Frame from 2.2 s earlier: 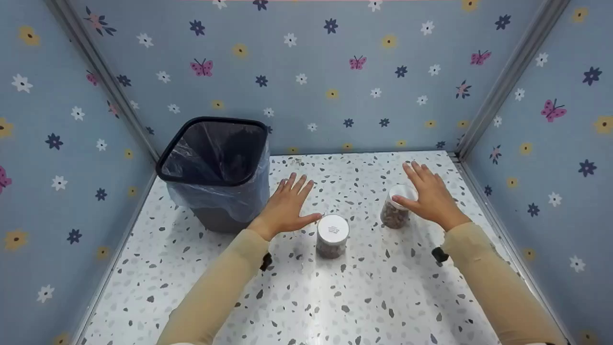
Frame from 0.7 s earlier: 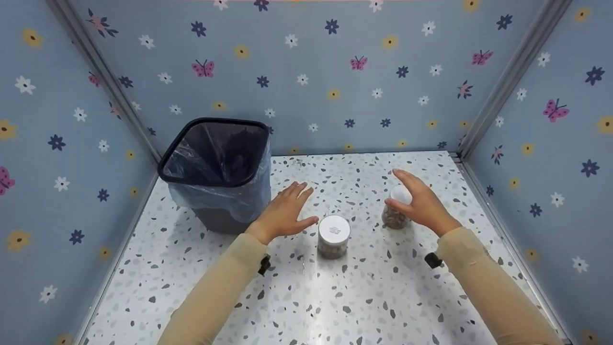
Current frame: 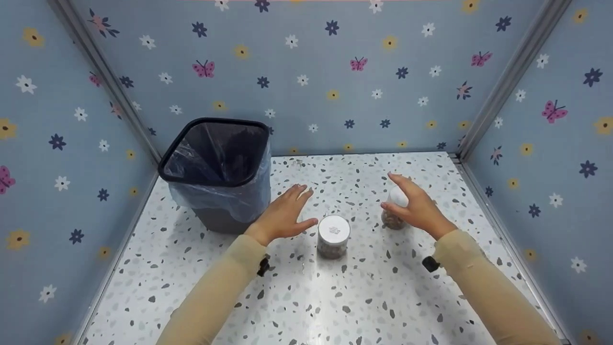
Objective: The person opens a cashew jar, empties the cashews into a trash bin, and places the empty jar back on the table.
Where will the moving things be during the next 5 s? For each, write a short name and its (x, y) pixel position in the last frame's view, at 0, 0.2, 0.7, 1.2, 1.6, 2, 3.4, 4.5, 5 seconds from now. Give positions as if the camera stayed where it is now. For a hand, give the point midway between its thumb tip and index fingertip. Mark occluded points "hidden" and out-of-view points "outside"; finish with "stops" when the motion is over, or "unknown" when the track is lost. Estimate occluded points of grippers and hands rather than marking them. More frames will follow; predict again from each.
right hand: (379, 185) (377, 186) (373, 190) (370, 194) (369, 196) (365, 201) (360, 217) (357, 225) (357, 225)

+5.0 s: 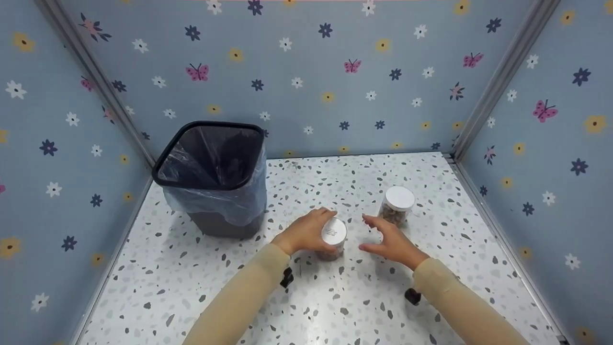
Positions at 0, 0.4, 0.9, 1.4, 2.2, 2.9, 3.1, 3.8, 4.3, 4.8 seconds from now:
clear plastic cashew jar: (331, 247) (331, 247) (331, 248) (334, 247) (343, 237) (348, 234) stops
right hand: (353, 226) (353, 227) (351, 229) (349, 230) (341, 227) (335, 227) (336, 227) (336, 228) stops

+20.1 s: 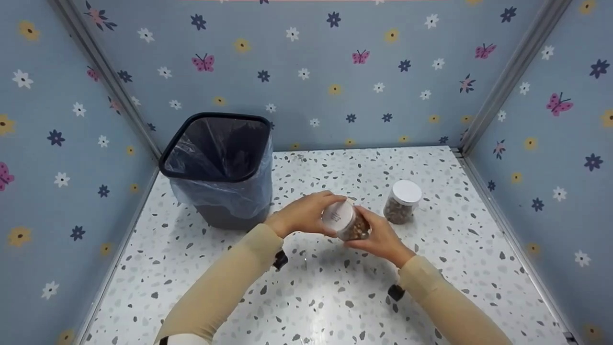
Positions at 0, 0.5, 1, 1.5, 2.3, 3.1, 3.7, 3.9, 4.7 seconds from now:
white jar lid with label: (338, 215) (338, 213) (338, 210) (334, 208) (324, 206) (317, 209) (314, 213) (313, 216) (309, 227)
left hand: (336, 213) (335, 210) (334, 208) (332, 204) (323, 203) (314, 206) (311, 210) (311, 214) (305, 224)

